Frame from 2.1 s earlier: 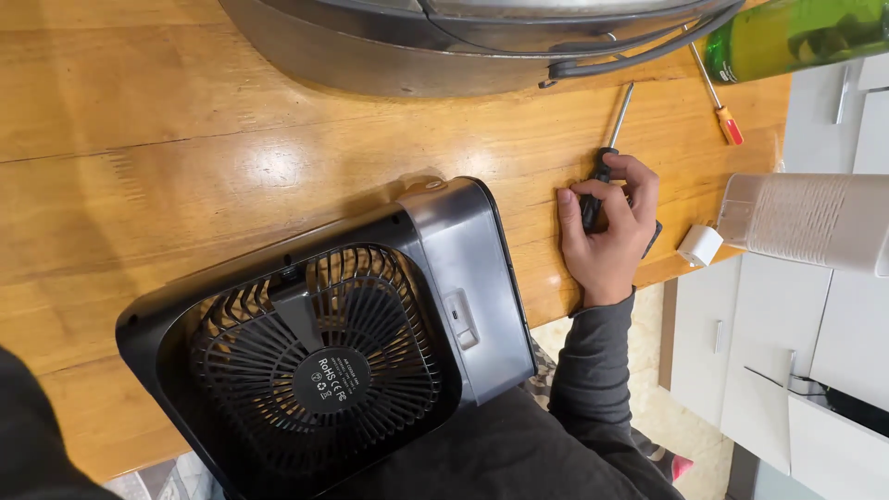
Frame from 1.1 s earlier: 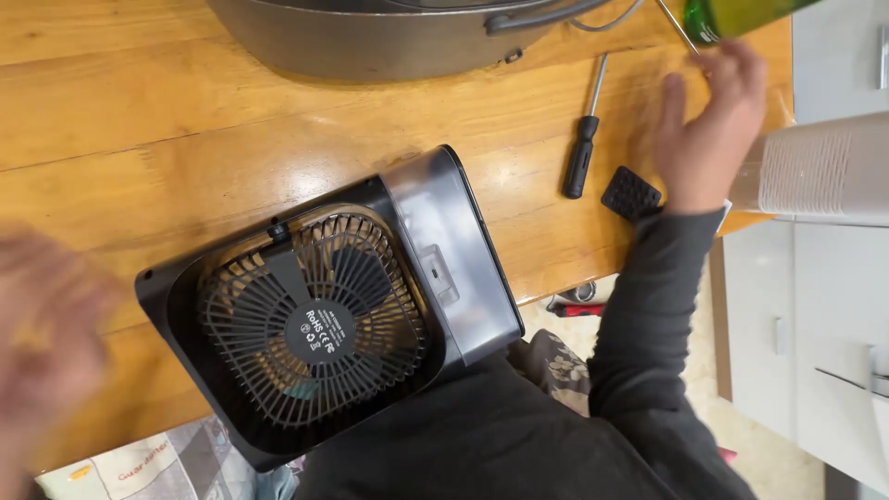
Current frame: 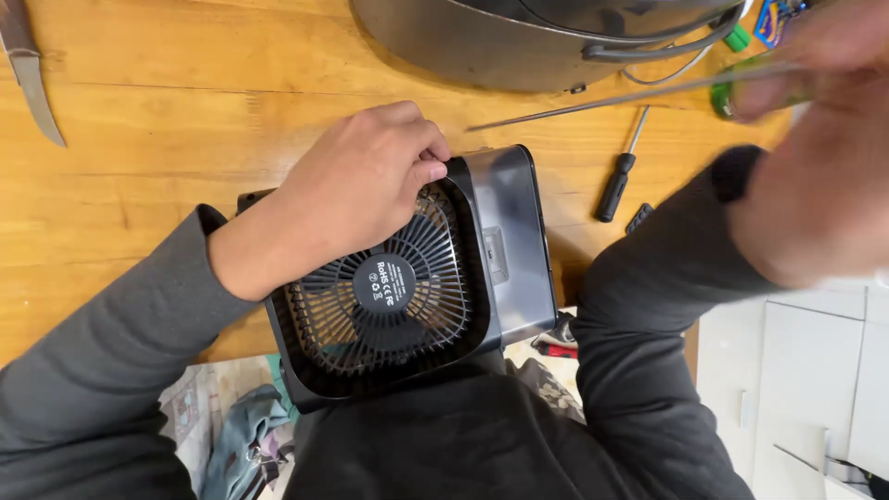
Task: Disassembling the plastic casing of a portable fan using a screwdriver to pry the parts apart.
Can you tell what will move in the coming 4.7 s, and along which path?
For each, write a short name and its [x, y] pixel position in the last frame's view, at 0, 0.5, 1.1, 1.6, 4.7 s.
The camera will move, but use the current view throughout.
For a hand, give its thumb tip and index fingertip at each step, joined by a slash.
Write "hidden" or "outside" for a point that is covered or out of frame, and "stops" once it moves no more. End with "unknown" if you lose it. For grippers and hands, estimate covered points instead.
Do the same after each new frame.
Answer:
red and yellow screwdriver: [792, 68] [668, 63] [606, 118] [581, 115] hidden
left hand: [439, 167]/[437, 164] [441, 165]/[460, 160] stops
right hand: [843, 110]/[805, 92] [751, 97]/[720, 65] [725, 141]/[709, 111] [725, 103]/[718, 84] unknown

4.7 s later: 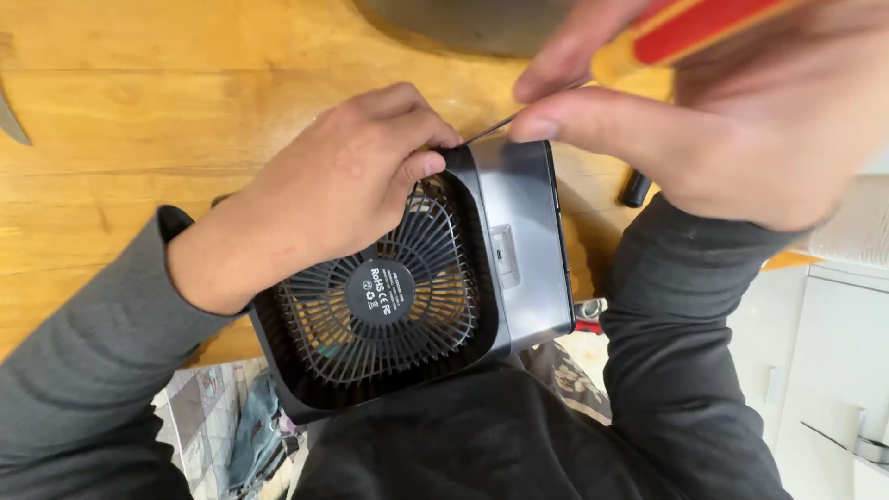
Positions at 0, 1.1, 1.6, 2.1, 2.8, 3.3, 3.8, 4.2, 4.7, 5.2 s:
red and yellow screwdriver: hidden [597, 80] [598, 57] [590, 61] [586, 55] [588, 45] [580, 70] [573, 66] [578, 46] [579, 37]

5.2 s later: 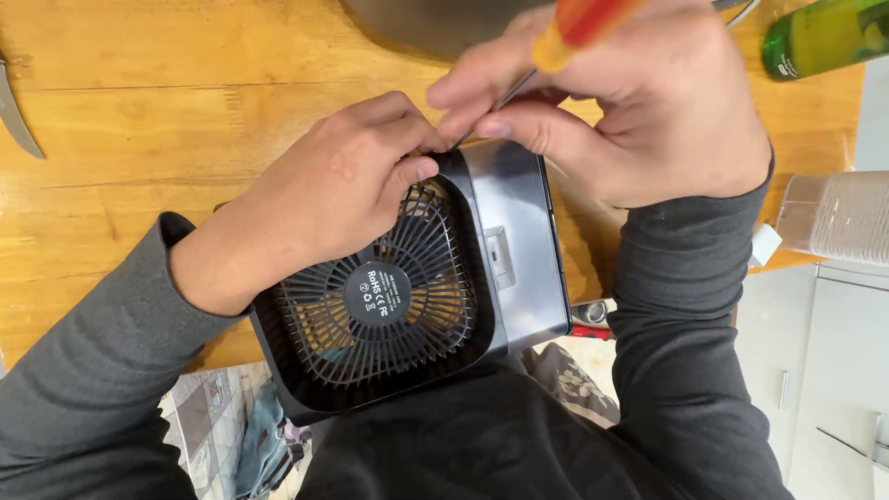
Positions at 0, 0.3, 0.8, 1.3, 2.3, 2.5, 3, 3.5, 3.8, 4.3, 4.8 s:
red and yellow screwdriver: [556, 49] [534, 89] [554, 71] [583, 26] outside [485, 39] [413, 147] [363, 137] [341, 147] [358, 126] [374, 138]
left hand: [428, 164]/[441, 155] [429, 162]/[450, 152] [430, 163]/[450, 153] [430, 163]/[446, 153] [330, 185]/[312, 201] [333, 186]/[324, 193] [325, 189]/[303, 200] [320, 181]/[305, 193] [315, 181]/[309, 192] [365, 172]/[333, 184] [357, 167]/[314, 194]
right hand: [462, 108]/[452, 105] [447, 130]/[453, 129] [444, 133]/[464, 139] [452, 97]/[530, 141] [399, 87]/[459, 147] [348, 109]/[410, 143] [332, 176]/[329, 186] [323, 174]/[317, 169] [305, 191]/[324, 159] [324, 177]/[354, 159] [297, 187]/[341, 60]

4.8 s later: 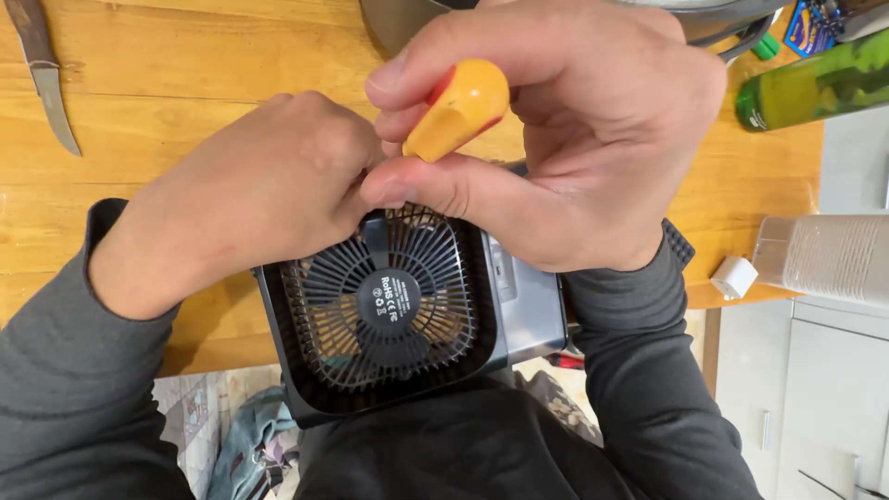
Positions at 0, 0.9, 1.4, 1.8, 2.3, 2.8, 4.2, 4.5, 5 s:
black portable fan: [410, 292] [412, 295] [437, 288] [464, 282] [464, 281] [466, 281] stops
red and yellow screwdriver: [426, 142] [451, 137] [507, 158] [578, 126] [566, 136] [562, 130] [564, 140] [552, 133] [543, 121]
left hand: [379, 179]/[338, 201] [362, 192]/[329, 207] [396, 188]/[375, 203] [435, 176]/[408, 191] [441, 176]/[409, 189] [441, 174]/[413, 189] [459, 179]/[440, 168] [468, 170]/[440, 180] [469, 164]/[436, 173]
right hand: [358, 179]/[408, 78] [499, 111]/[448, 91] [509, 168]/[481, 87] [566, 121]/[565, 59] [586, 135]/[587, 88] [611, 134]/[623, 79] [491, 184]/[499, 156] [485, 177]/[492, 146] [468, 155]/[498, 142]

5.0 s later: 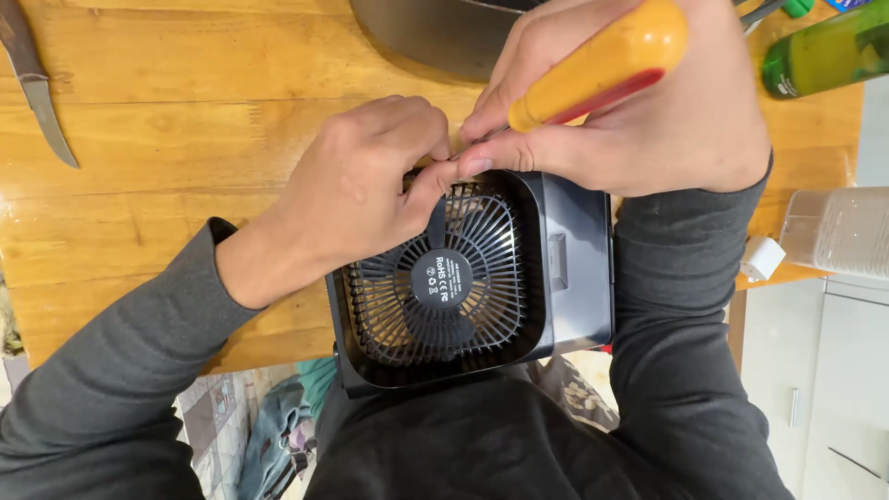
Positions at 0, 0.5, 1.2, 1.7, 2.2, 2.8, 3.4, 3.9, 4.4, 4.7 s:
red and yellow screwdriver: [529, 112] [511, 126] [525, 131] [521, 124] [512, 113] [658, 55] [575, 81] [617, 87] [633, 57] [544, 98]
left hand: [461, 158]/[426, 169] [474, 163]/[418, 167] [482, 169]/[413, 168] [487, 174]/[428, 161] [486, 171]/[413, 163] [476, 175]/[447, 156] [480, 190]/[453, 162] [459, 158]/[449, 171] [455, 151]/[447, 165] [463, 155]/[430, 170]
right hand: [451, 154]/[483, 137] [445, 183]/[465, 139] [456, 153]/[449, 155] [471, 135]/[450, 139] [470, 139]/[461, 123] [537, 111]/[510, 84] [491, 121]/[489, 143] [529, 145]/[495, 139] [540, 127]/[501, 115] [464, 131]/[466, 143]

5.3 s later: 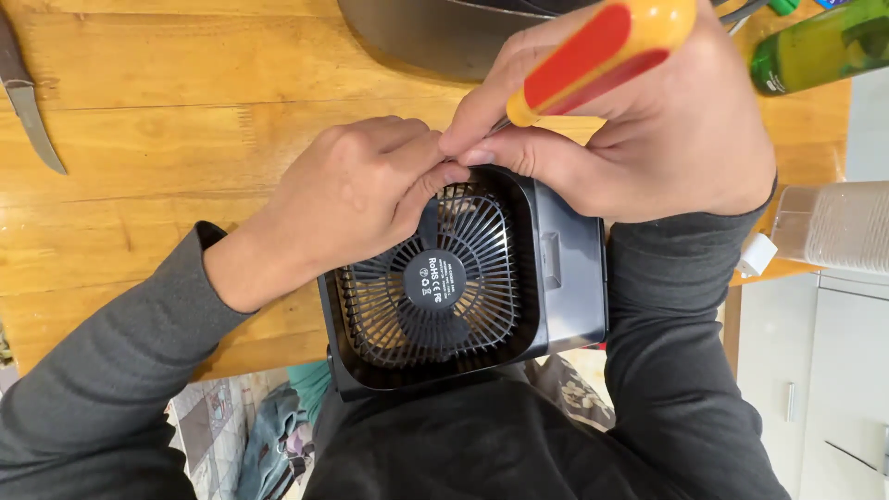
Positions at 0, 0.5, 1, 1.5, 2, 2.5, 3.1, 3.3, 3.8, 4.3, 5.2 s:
red and yellow screwdriver: [529, 106] [518, 129] [513, 141] [518, 134] [509, 141] [503, 134] [510, 131] [504, 124] [497, 133] [476, 107] [500, 96]
left hand: [456, 166]/[432, 169] [446, 163]/[452, 152] [447, 165]/[479, 125] [466, 165]/[499, 111] [453, 167]/[493, 117] [456, 166]/[497, 106] [451, 159]/[497, 104] [453, 164]/[482, 104] [452, 168]/[475, 121] [456, 162]/[483, 96] [455, 163]/[439, 138]
right hand: [454, 139]/[454, 145] [434, 172]/[440, 154] [451, 174]/[431, 156] [441, 167]/[460, 163] [437, 169]/[420, 159] [447, 153]/[452, 154] [442, 161]/[427, 149] [428, 161]/[476, 135] [430, 168]/[475, 142] [429, 153]/[480, 153] [433, 143]/[426, 143]

